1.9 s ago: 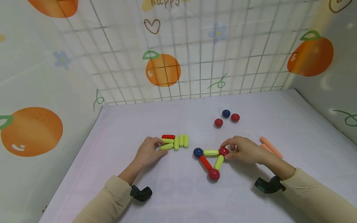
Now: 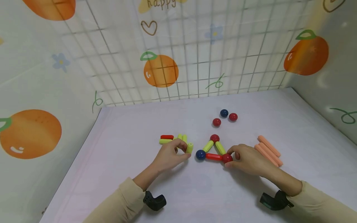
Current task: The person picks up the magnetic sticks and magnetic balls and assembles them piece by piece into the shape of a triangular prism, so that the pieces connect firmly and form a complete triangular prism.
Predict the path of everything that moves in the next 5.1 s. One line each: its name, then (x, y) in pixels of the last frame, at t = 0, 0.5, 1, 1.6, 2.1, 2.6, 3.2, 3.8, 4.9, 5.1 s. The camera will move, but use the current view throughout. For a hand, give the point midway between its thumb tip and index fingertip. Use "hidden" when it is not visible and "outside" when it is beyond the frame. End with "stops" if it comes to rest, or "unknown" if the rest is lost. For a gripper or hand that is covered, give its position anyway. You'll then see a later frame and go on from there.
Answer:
short yellow-green magnetic stick: (190, 149) (200, 148) (201, 150) (207, 152) (212, 152) (218, 151) (226, 152) (226, 152) (226, 147) (224, 147)
short yellow-green magnetic stick: (166, 141) (166, 141) (166, 141) (166, 141) (166, 141) (165, 143) (165, 142) (163, 149) (188, 149) (193, 150)
left hand: (188, 152) (198, 151) (200, 153) (200, 154) (162, 141) (162, 145) (163, 144) (161, 153) (187, 153) (191, 154)
right hand: (224, 161) (224, 159) (224, 157) (226, 147) (224, 142) (218, 138) (215, 135) (226, 163) (224, 159) (221, 158)

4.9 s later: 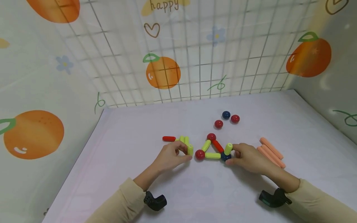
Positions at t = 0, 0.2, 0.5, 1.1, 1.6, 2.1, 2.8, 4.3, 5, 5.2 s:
short yellow-green magnetic stick: (190, 151) (196, 151) (198, 150) (199, 149) stops
red magnetic ball: (219, 125) (219, 125) (219, 125) (219, 125) (219, 125) (219, 125) (219, 125) (231, 131) (231, 140) (231, 140)
left hand: (189, 154) (193, 155) (197, 154) stops
right hand: (226, 160) (224, 159) (223, 159) (224, 159) (225, 156) (225, 156) (227, 135) (228, 134) (229, 144) (228, 148)

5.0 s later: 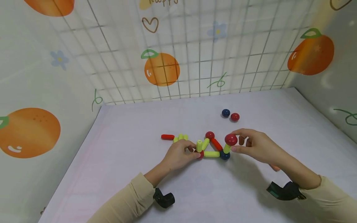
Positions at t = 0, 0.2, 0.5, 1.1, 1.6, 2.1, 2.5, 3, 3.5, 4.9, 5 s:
short yellow-green magnetic stick: (227, 149) (227, 149) (227, 149) (227, 148) (228, 139) (216, 133) stops
short yellow-green magnetic stick: (199, 146) (199, 146) (199, 146) (198, 143) (212, 157) (218, 157) stops
red magnetic ball: (231, 139) (231, 139) (231, 140) (231, 139) (230, 129) (216, 123) stops
red magnetic ball: (235, 117) (235, 117) (235, 117) (235, 117) (235, 117) (235, 117) (235, 117) (234, 117) (235, 117) (218, 150) (219, 149)
left hand: (198, 152) (198, 153) (198, 152) (198, 152) (204, 161) (198, 151) (196, 153) stops
right hand: (229, 143) (228, 147) (227, 156) (226, 159) (226, 149) (229, 136) (236, 119) (233, 118) (233, 119) (215, 153) (216, 153)

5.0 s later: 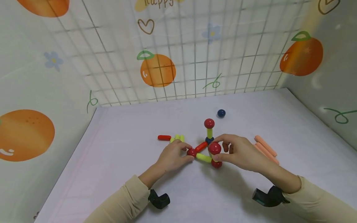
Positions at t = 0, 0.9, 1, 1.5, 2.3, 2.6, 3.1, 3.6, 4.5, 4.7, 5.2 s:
magnetic stick-and-ball triangle frame: (206, 152) (206, 148) (207, 148) (206, 146) (205, 139) stops
short yellow-green magnetic stick: (210, 133) (218, 133) (219, 134) (219, 136) (218, 139) (218, 139) (217, 139) (217, 138) stops
short yellow-green magnetic stick: (215, 157) (209, 157) (209, 157) (205, 154) (194, 138) stops
red magnetic ball: (209, 123) (219, 124) (220, 124) (221, 127) (221, 131) (219, 130) (219, 130) stops
red magnetic ball: (215, 148) (211, 149) (212, 149) (206, 146) (194, 129) stops
left hand: (192, 154) (200, 147) (205, 151) (203, 150) (191, 136) (190, 134) (191, 128) stops
right hand: (212, 152) (226, 136) (224, 129) (218, 129) (218, 133) (217, 131) (215, 131) (216, 128) (269, 150) (271, 152) (273, 151)

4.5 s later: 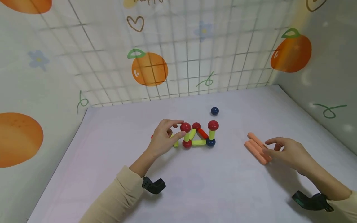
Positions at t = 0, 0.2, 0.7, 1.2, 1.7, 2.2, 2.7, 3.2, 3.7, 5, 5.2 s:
long peach magnetic stick: (259, 142) (259, 142) (260, 142) (260, 140) (259, 141) (257, 137) (223, 144) (205, 140) (202, 139) (200, 138) (199, 137)
right hand: (261, 146) (263, 148) (266, 148) (267, 147) (266, 148) (261, 143) (228, 149) (210, 146) (207, 145) (208, 140) (208, 142)

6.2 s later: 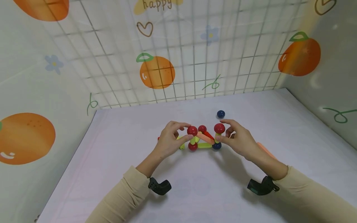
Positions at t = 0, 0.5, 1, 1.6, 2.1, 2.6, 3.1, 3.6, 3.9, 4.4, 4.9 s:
short yellow-green magnetic stick: hidden hidden (172, 144) (169, 143) (168, 139) (201, 120) (207, 125) (206, 127) stops
left hand: (191, 132) (189, 131) (174, 146) (164, 146) (166, 142) (197, 125) (202, 129) (201, 130) (200, 130) (203, 130) (204, 130)

